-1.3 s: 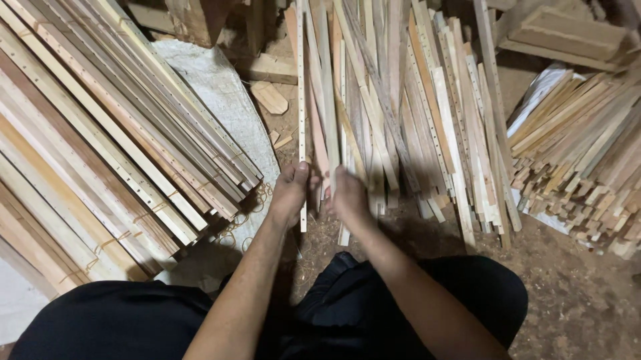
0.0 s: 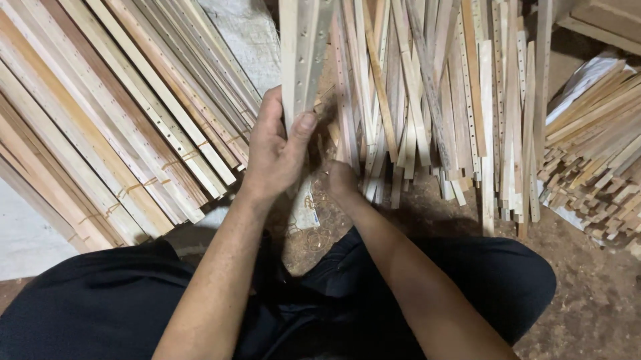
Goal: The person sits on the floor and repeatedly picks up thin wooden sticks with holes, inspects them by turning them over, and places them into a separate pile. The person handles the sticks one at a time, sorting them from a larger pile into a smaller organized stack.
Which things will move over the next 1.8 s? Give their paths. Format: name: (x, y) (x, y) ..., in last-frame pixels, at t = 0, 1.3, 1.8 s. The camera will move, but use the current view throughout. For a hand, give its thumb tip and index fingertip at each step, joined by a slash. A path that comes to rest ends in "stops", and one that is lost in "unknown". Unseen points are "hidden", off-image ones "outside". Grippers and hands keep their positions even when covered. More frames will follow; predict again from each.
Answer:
bunch of thin wooden sticks with holes: (303, 65) (379, 113) (382, 94)
left hand: (311, 113)/(306, 91) (388, 142)/(389, 120) (393, 123)/(391, 73)
right hand: (322, 180)/(323, 175) (487, 80)/(462, 89) (365, 207)/(350, 203)

